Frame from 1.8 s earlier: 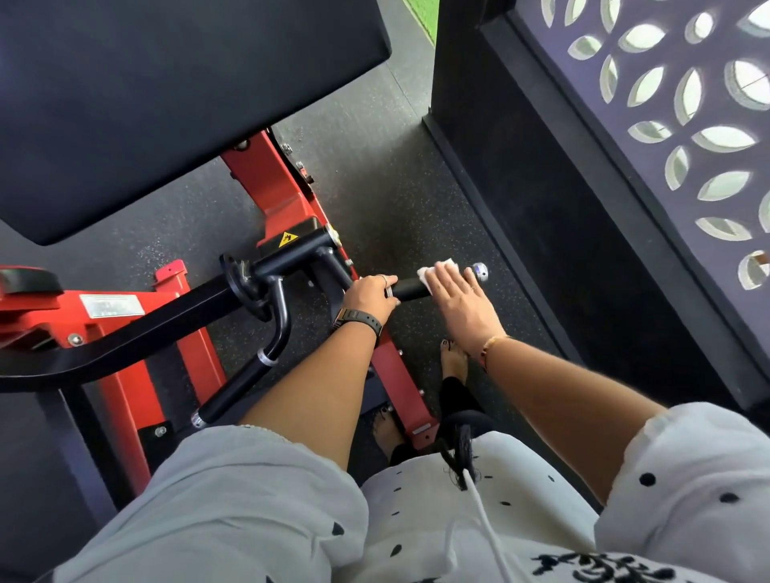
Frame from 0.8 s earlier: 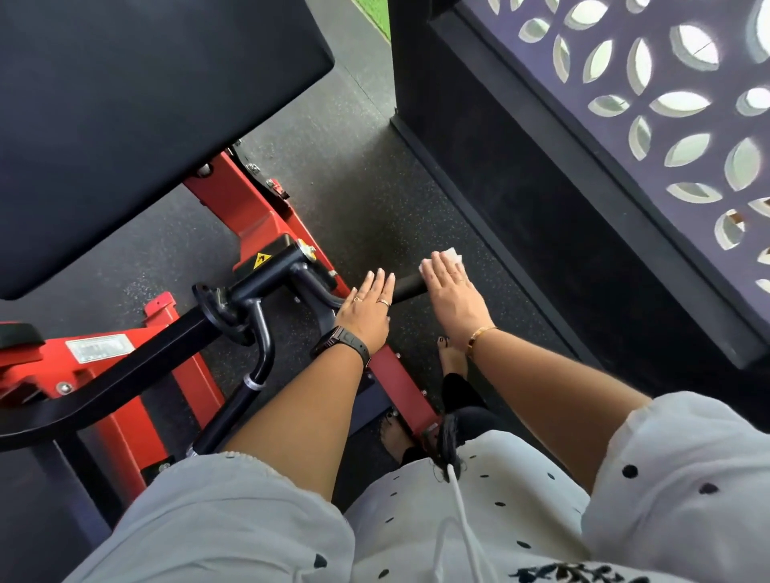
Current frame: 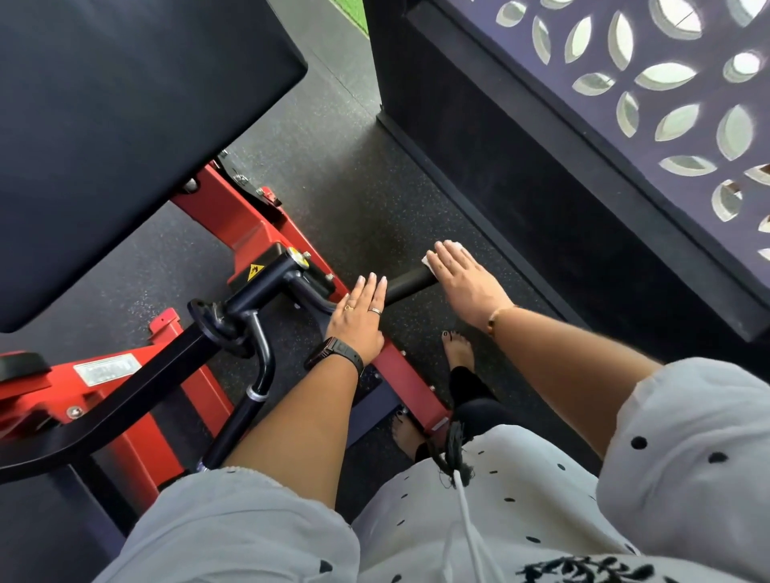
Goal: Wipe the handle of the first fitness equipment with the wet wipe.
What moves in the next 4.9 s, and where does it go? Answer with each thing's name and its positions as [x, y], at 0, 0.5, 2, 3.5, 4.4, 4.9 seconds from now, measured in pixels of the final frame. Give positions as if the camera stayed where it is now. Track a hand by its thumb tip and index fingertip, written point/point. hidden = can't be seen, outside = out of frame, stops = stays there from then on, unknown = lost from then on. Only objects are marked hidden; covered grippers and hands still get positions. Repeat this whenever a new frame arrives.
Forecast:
white wet wipe: [439, 256] [440, 250] [450, 275] [371, 290] [384, 325] [452, 254]
left hand: [375, 325]/[379, 274] [379, 327]/[377, 274] [394, 323]/[402, 270] [347, 339]/[342, 288] [368, 325]/[372, 279] [366, 331]/[372, 281]
right hand: [452, 275]/[436, 244] [458, 274]/[435, 243] [456, 278]/[448, 267] [384, 324]/[360, 304] [389, 322]/[378, 316] [448, 257]/[448, 249]

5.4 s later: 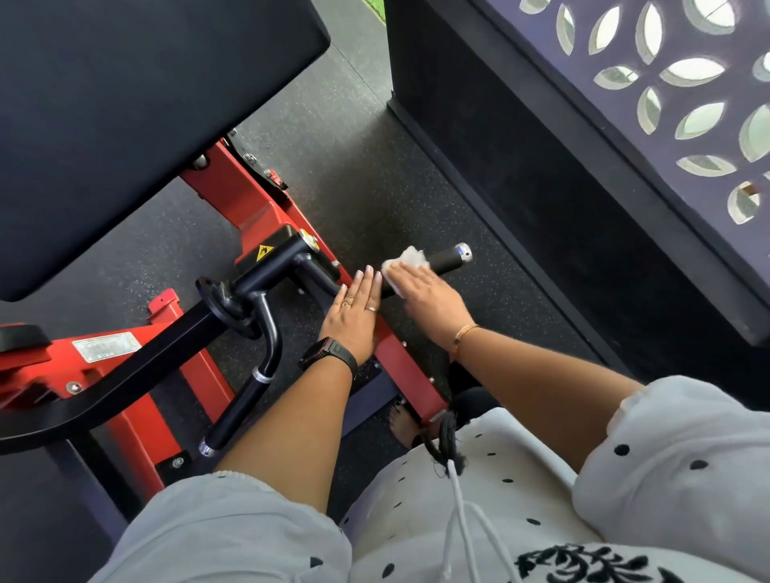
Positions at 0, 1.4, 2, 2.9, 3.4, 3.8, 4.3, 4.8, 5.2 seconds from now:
white wet wipe: [407, 262] [428, 255] [415, 257] [464, 244] [459, 248] [451, 244] [458, 240] [466, 259] [433, 247]
left hand: [368, 317]/[371, 268] [363, 319]/[346, 269] [387, 301]/[378, 260] [381, 287]/[385, 255] [377, 288]/[386, 254] stops
right hand: [412, 291]/[395, 264] [425, 281]/[412, 249] [411, 287]/[397, 257] [470, 267]/[454, 234] [476, 269]/[458, 241] [463, 259]/[445, 253] [461, 244]/[447, 244] [469, 245]/[456, 249] [438, 249]/[434, 253]

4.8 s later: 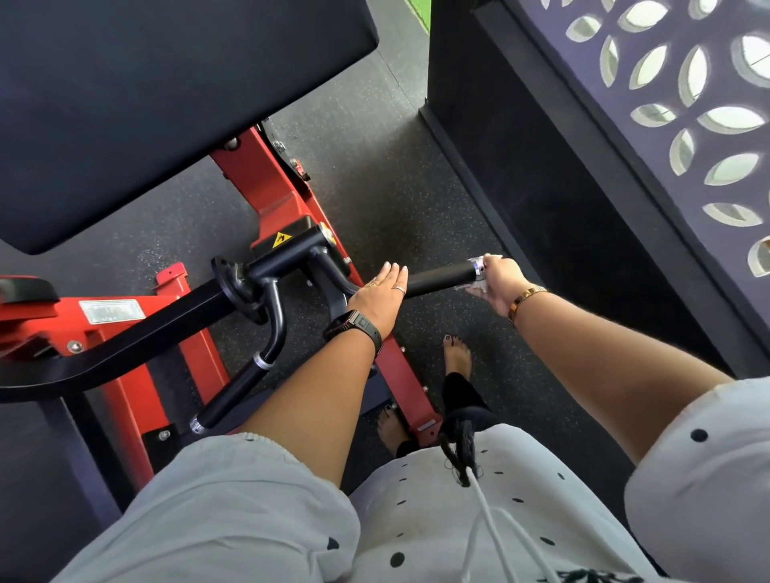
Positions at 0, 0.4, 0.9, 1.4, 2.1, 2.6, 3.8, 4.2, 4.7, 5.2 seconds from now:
white wet wipe: [480, 274] [448, 257] [463, 261] [453, 267] [422, 278] [409, 288] [404, 279] [445, 262] [452, 270] [388, 295]
left hand: [386, 289]/[400, 257] [385, 291]/[400, 259] [394, 293]/[398, 262] [398, 296]/[391, 266] [393, 293]/[394, 264] [391, 295]/[400, 263] [392, 322]/[391, 261] [385, 321]/[393, 262] [358, 309]/[369, 263] [354, 307]/[355, 260]
right hand: [485, 260]/[472, 263] [453, 261]/[449, 264] [462, 274]/[464, 252] [457, 285]/[451, 256] [428, 310]/[409, 280] [437, 311]/[405, 303] [413, 286]/[402, 264] [449, 261]/[451, 263] [463, 298]/[457, 264] [414, 310]/[388, 292]

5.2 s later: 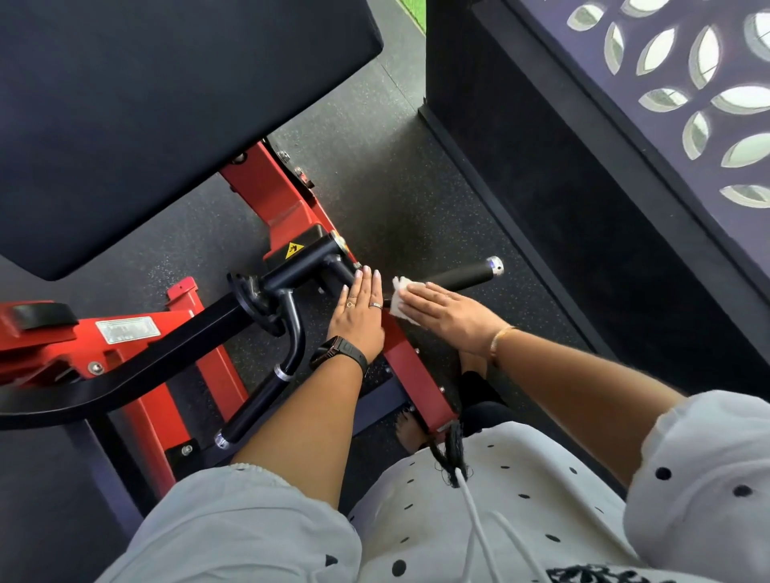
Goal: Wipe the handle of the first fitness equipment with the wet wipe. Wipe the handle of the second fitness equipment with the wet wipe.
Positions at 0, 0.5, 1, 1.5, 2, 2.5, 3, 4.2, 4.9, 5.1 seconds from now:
white wet wipe: [405, 299] [407, 293] [484, 264] [497, 272] [425, 310] [392, 280] [320, 276] outside outside outside
left hand: [371, 313]/[369, 266] [389, 310]/[386, 261] [411, 317]/[428, 268] [418, 315]/[437, 268] [417, 302]/[420, 268] [378, 270]/[383, 274] [296, 279]/[295, 279] outside outside outside
right hand: [433, 313]/[405, 297] [424, 301]/[411, 275] [500, 288]/[492, 258] [484, 275]/[477, 271] [419, 314]/[408, 314] [397, 285]/[385, 272] [343, 264]/[329, 275] outside outside outside

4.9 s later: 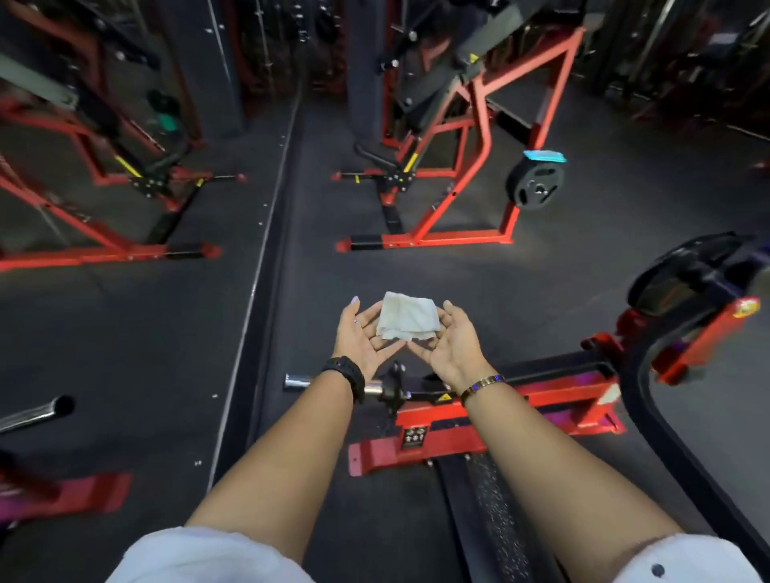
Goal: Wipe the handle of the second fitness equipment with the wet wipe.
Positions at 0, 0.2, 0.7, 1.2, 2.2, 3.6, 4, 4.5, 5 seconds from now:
white wet wipe: [408, 316] [358, 289] [315, 249] [349, 181] [457, 187] [383, 118] [377, 100] [356, 91] [328, 81]
left hand: [359, 295]/[383, 306] [310, 270]/[336, 281] [276, 236]/[300, 245] [320, 164]/[340, 176] [449, 165]/[457, 184] [368, 102]/[380, 115] [360, 87]/[372, 97] [339, 80]/[350, 88] [311, 70]/[321, 77]
right hand: [436, 301]/[417, 307] [384, 274]/[365, 279] [337, 236]/[323, 243] [370, 171]/[358, 176] [477, 180]/[468, 183] [395, 109]/[388, 112] [388, 91]/[381, 95] [367, 83]/[359, 89] [337, 73]/[330, 77]

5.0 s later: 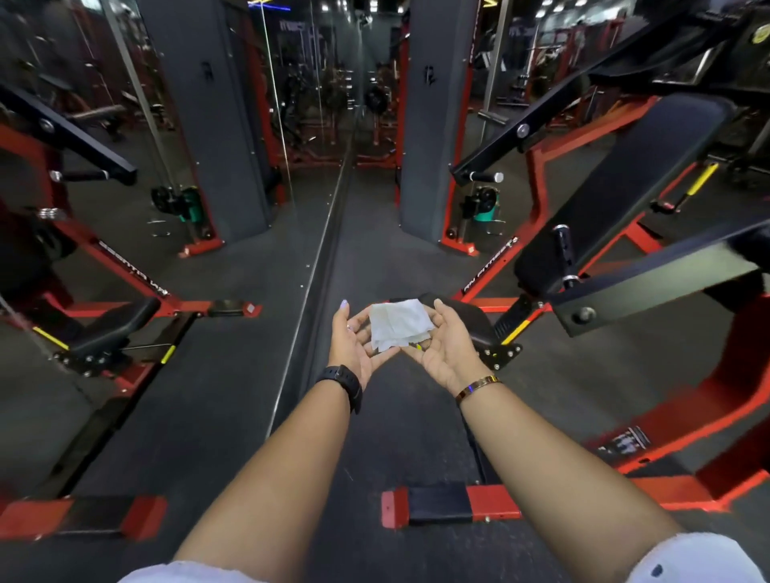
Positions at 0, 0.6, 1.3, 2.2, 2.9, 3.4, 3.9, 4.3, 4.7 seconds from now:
white wet wipe: [399, 325] [377, 248] [361, 189] [434, 158] [476, 156] [484, 161] [479, 166] stops
left hand: [349, 300]/[380, 310] [348, 231]/[368, 242] [341, 175]/[356, 188] [424, 144]/[433, 156] [474, 144]/[475, 151] [477, 163]/[486, 161] [472, 182]/[482, 170] [472, 177]/[484, 168] [471, 175]/[482, 167]
right hand: [429, 302]/[407, 310] [397, 231]/[381, 238] [375, 180]/[365, 184] [446, 153]/[441, 153] [480, 157]/[482, 156] [485, 160]/[488, 159] [477, 170]/[482, 162] [473, 174]/[476, 171] [470, 177]/[473, 171]

